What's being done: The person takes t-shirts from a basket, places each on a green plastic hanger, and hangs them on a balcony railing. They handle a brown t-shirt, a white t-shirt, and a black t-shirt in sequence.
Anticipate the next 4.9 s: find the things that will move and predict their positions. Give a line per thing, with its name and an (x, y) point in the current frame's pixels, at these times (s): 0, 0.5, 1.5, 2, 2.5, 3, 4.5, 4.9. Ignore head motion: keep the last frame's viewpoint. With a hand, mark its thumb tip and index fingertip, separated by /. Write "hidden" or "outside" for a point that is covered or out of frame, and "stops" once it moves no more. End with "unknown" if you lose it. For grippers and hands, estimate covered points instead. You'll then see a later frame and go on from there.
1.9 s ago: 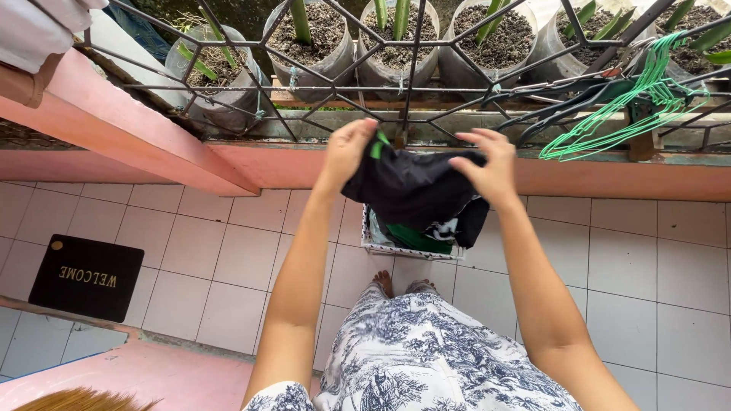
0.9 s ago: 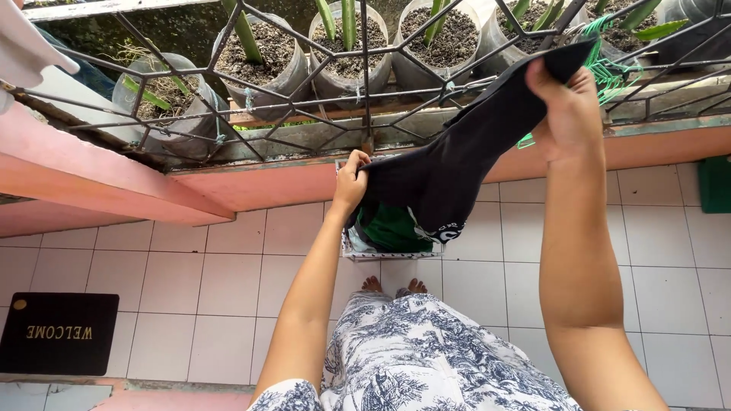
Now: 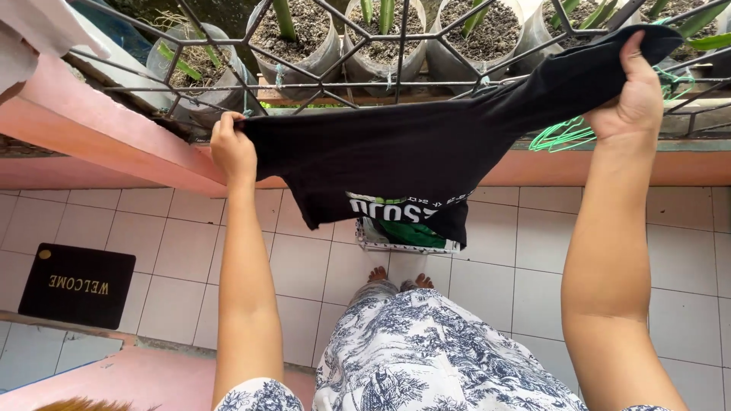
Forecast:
black t-shirt: (405, 154) (395, 180) (413, 204) (429, 156) (426, 162) (424, 186) (414, 182) (418, 188)
left hand: (236, 131)/(240, 121) (324, 133)/(329, 136) (405, 173)/(405, 169) (398, 112)/(391, 106) (394, 119)/(395, 89) (400, 153)/(392, 125) (436, 180)/(434, 170) (420, 171)/(416, 165)
right hand: (633, 33)/(611, 41) (458, 135)/(468, 125) (449, 171)/(444, 159) (463, 153)/(470, 144) (452, 148)/(455, 141) (432, 180)/(436, 170) (414, 167)/(409, 157) (411, 167)/(408, 165)

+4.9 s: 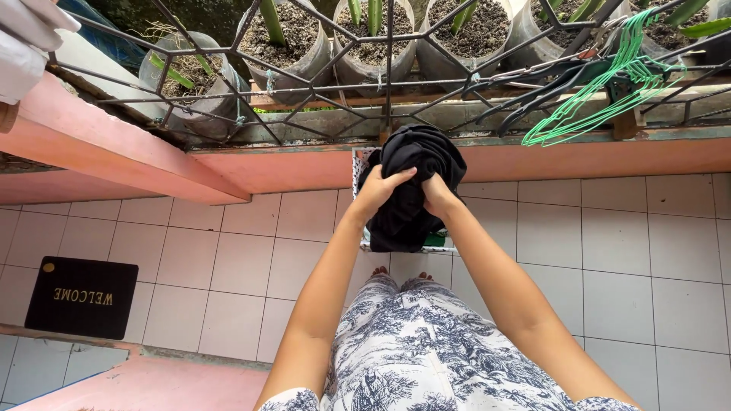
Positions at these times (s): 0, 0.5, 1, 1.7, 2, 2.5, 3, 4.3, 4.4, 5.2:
black t-shirt: (411, 188) (402, 183) (398, 178) (412, 165) (428, 163) (418, 152) (438, 148) (422, 176) (428, 172) (443, 184)
left hand: (412, 172)/(408, 166) (379, 148)/(372, 145) (365, 132)/(359, 130) (344, 138)/(326, 124) (434, 211)/(439, 208) (415, 167)/(412, 161) (382, 143)/(373, 142) (413, 163)/(412, 162) (409, 168)/(405, 165) (435, 130)/(430, 112)
right hand: (403, 167)/(401, 166) (481, 129)/(476, 148) (468, 148)/(460, 158) (497, 122)/(495, 90) (467, 122)/(472, 84) (465, 137)/(495, 68) (509, 98)/(526, 61) (465, 110)/(466, 110) (475, 108)/(476, 105) (482, 129)/(482, 126)

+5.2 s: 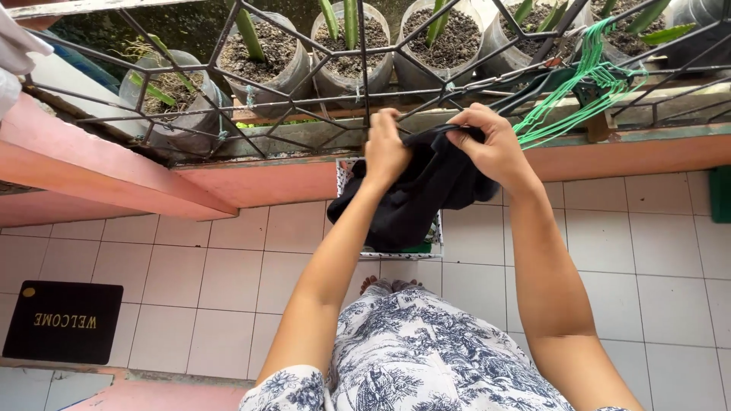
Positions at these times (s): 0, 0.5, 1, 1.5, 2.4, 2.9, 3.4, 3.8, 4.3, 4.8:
black t-shirt: (417, 188) (424, 155) (409, 175) (392, 214) (404, 179) (421, 179) (383, 147) (406, 127) (400, 196) (405, 181)
left hand: (407, 136)/(401, 118) (355, 100)/(364, 91) (393, 108)/(379, 119) (402, 175)/(402, 159) (402, 153)/(408, 151) (389, 172)/(387, 170) (277, 103)/(258, 116) (239, 64)/(219, 66) (414, 137)/(414, 129) (383, 169)/(377, 161)
right hand: (450, 133)/(449, 130) (529, 86)/(526, 81) (494, 107)/(490, 92) (409, 165)/(404, 156) (428, 155)/(416, 134) (491, 117)/(480, 117) (503, 91)/(495, 94) (524, 60)/(527, 48) (395, 164)/(402, 119) (438, 154)/(446, 149)

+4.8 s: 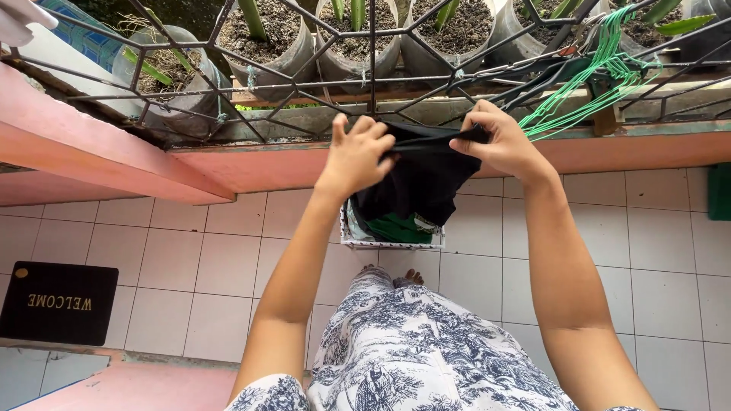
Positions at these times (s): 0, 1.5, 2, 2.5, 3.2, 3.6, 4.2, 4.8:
black t-shirt: (417, 171) (439, 173) (431, 166) (437, 166) (435, 152) (428, 161) (380, 160) (405, 189)
left hand: (394, 158)/(388, 149) (410, 146)/(405, 137) (378, 161)/(352, 160) (352, 141)/(358, 142) (307, 126)/(294, 119) (421, 137)/(423, 115) (314, 121)/(289, 95) (380, 120)/(382, 118)
right hand: (453, 144)/(462, 139) (494, 112)/(500, 95) (443, 128)/(449, 132) (473, 130)/(479, 133) (522, 95)/(521, 85) (417, 153)/(427, 97) (475, 159)/(476, 147) (470, 153)/(461, 140)

